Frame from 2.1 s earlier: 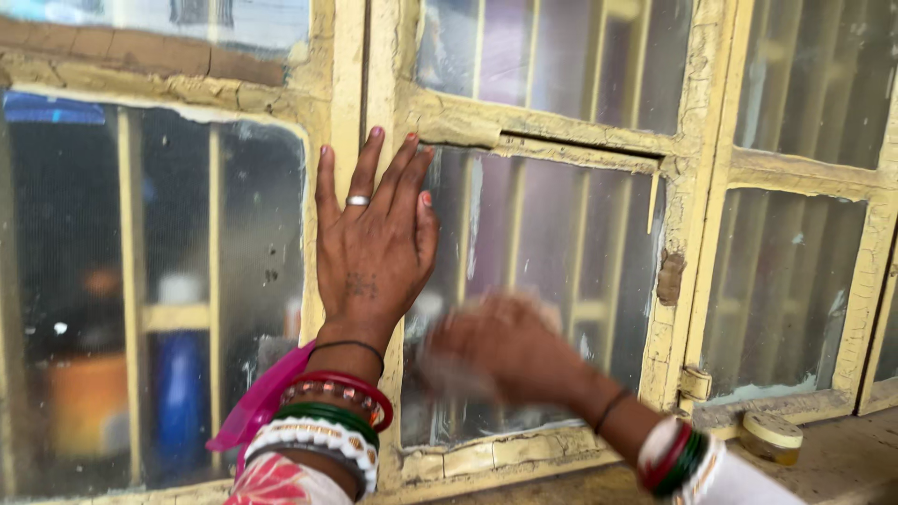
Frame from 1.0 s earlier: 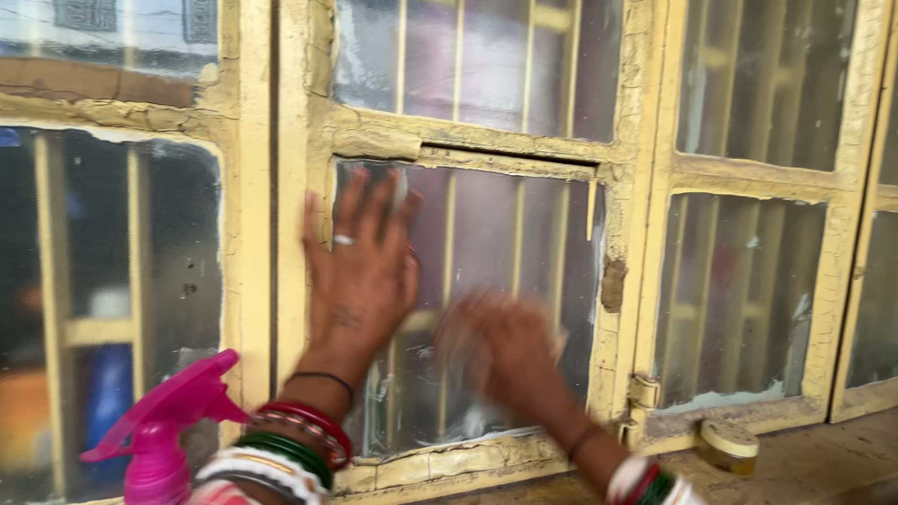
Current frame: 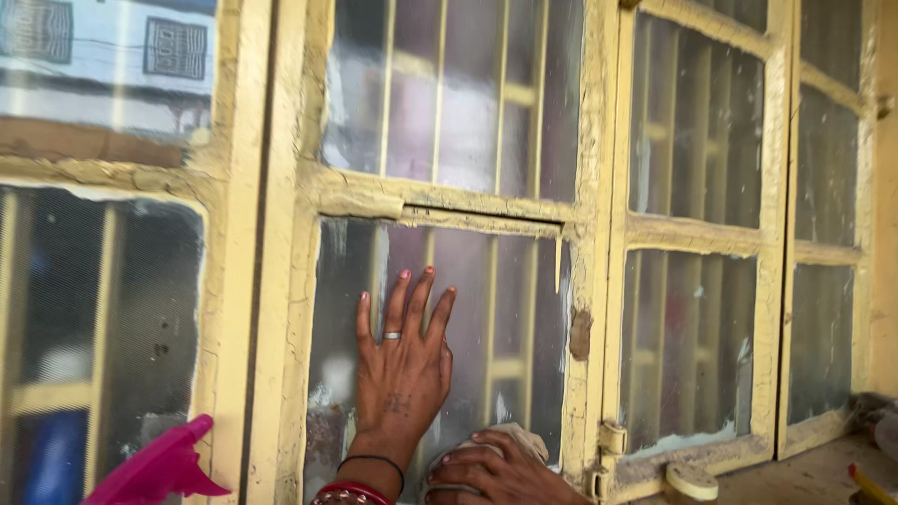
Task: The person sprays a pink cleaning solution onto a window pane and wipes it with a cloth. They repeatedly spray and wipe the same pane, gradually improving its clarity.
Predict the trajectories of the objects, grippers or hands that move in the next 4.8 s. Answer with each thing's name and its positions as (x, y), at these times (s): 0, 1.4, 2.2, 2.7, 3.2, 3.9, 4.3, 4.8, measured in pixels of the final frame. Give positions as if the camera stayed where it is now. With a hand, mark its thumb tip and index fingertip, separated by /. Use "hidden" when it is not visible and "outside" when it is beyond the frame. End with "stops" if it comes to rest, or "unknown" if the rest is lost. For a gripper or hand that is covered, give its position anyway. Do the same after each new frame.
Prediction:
brown cleaning cloth: (508, 440) (507, 86) (554, 86) (349, 66) (536, 113) (342, 16) (344, 113) (528, 163)
left hand: (443, 347)/(448, 289) (304, 50)/outside (313, 73)/outside (311, 71)/(296, 2) (308, 97)/(300, 25) (292, 100)/(279, 30) (301, 105)/(289, 34) (298, 103)/(286, 34)
right hand: (458, 491)/(443, 482) (486, 92)/(522, 72) (539, 102)/(566, 72) (337, 95)/(348, 21) (527, 135)/(546, 87) (341, 38)/outside (349, 144)/(316, 74) (523, 180)/(508, 161)

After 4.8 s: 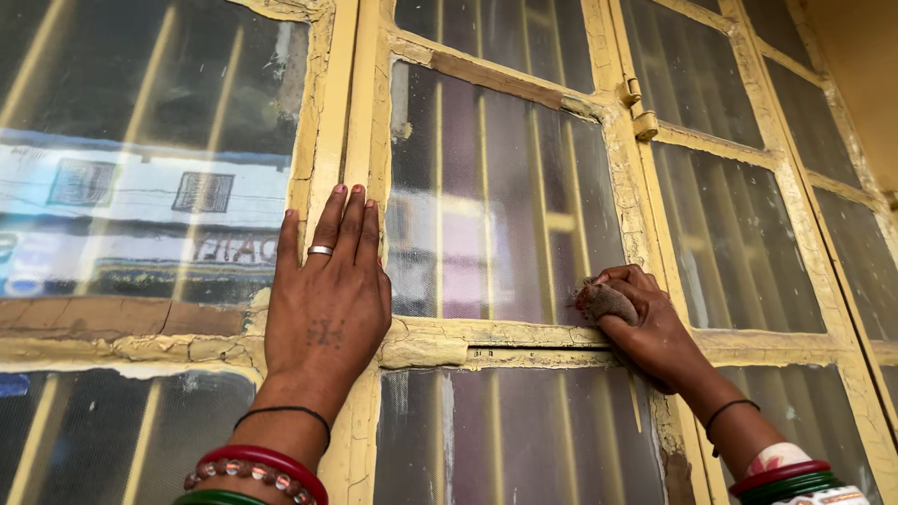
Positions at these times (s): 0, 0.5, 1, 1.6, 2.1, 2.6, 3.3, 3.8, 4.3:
brown cleaning cloth: (608, 303) (423, 293) (623, 314) (419, 240) (606, 231) (404, 220) (605, 216) (400, 177) (588, 174)
left hand: (379, 266)/(369, 202) (380, 266)/(377, 203) (391, 275)/(383, 209) (392, 278)/(378, 222) (390, 285)/(380, 217) (391, 282)/(377, 220) (393, 281)/(378, 212) (391, 283)/(379, 215) (401, 284)/(383, 218)
right hand: (606, 322)/(582, 300) (420, 321)/(409, 281) (616, 328)/(598, 309) (417, 262)/(410, 206) (600, 243)/(614, 214) (397, 241)/(410, 176) (593, 225)/(626, 204) (392, 203)/(411, 146) (577, 187)/(595, 167)

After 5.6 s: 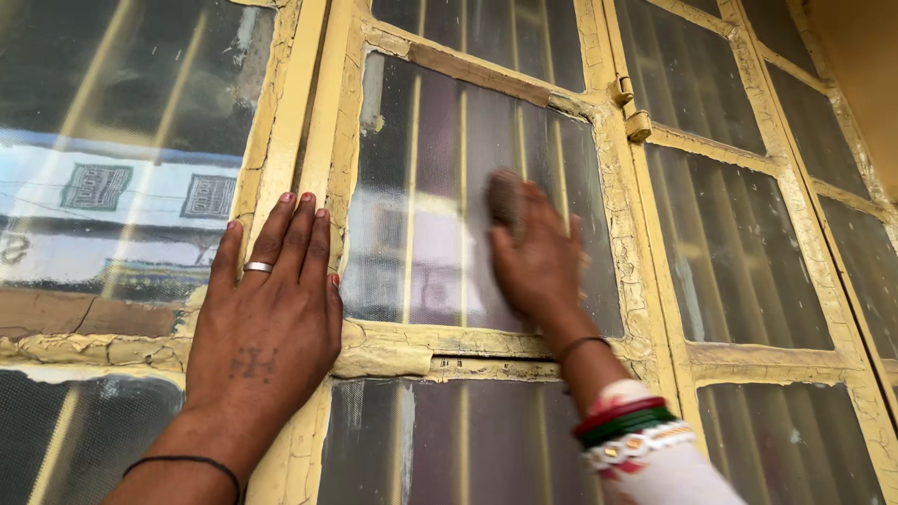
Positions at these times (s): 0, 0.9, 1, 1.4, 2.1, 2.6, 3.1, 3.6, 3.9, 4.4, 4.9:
brown cleaning cloth: (508, 210) (351, 220) (388, 222) (581, 246) (350, 213) (583, 231) (365, 189) (492, 189) (585, 240) (342, 226) (527, 248)
left hand: (331, 282)/(316, 214) (321, 279)/(308, 212) (326, 281)/(311, 214) (317, 282)/(308, 209) (319, 281)/(305, 215) (316, 281)/(307, 214) (306, 285)/(296, 213) (323, 285)/(310, 221) (317, 279)/(307, 208) (304, 297)/(300, 216) (315, 285)/(306, 220)
right hand: (495, 229)/(530, 180) (345, 247)/(368, 178) (386, 249)/(407, 184) (570, 257)/(594, 221) (343, 240)/(368, 174) (570, 249)/(594, 220) (357, 209)/(389, 160) (481, 209)/(509, 169) (573, 256)/(603, 222) (332, 249)/(355, 186) (523, 279)/(531, 226)

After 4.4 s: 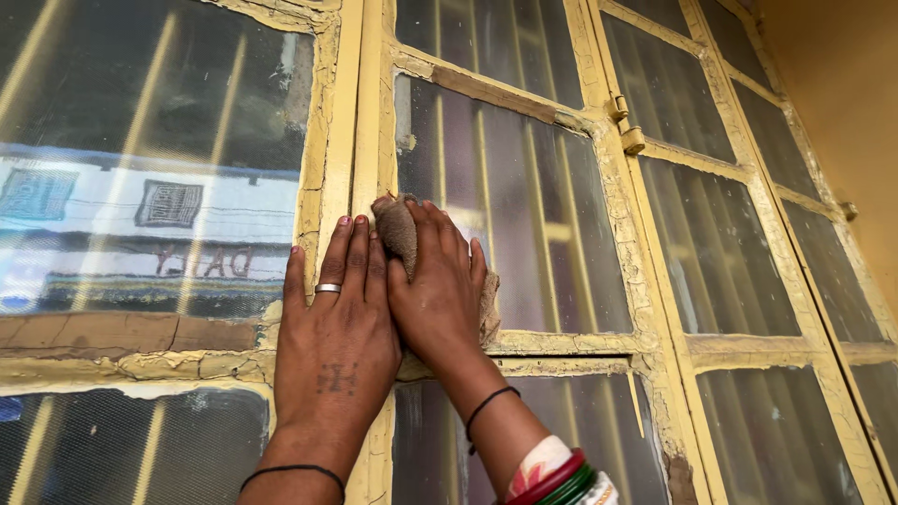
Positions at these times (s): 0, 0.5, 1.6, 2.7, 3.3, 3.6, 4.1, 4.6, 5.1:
brown cleaning cloth: (403, 238) (561, 253) (422, 241) (393, 232) (602, 239) (544, 208) (401, 208) (567, 184) (648, 369)
left hand: (384, 305)/(375, 232) (397, 294)/(382, 235) (392, 296)/(378, 233) (376, 300)/(364, 234) (386, 296)/(373, 232) (371, 298)/(362, 226) (378, 299)/(366, 226) (398, 298)/(382, 236) (428, 368)/(421, 278)
right hand: (395, 260)/(415, 202) (559, 282)/(563, 233) (419, 268)/(430, 203) (394, 263)/(405, 199) (595, 256)/(620, 222) (534, 224)/(557, 194) (397, 234)/(408, 171) (556, 199)/(582, 169) (627, 377)/(670, 326)

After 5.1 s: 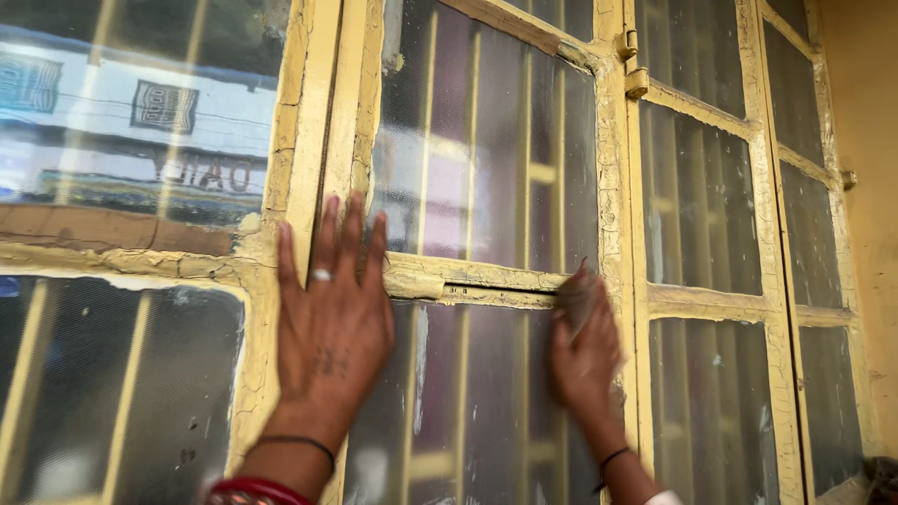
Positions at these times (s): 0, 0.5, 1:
brown cleaning cloth: (578, 304) (445, 480) (574, 361)
left hand: (379, 284)/(379, 209) (414, 348)/(402, 285) (399, 382)/(385, 311)
right hand: (559, 309)/(603, 270) outside (562, 380)/(595, 335)

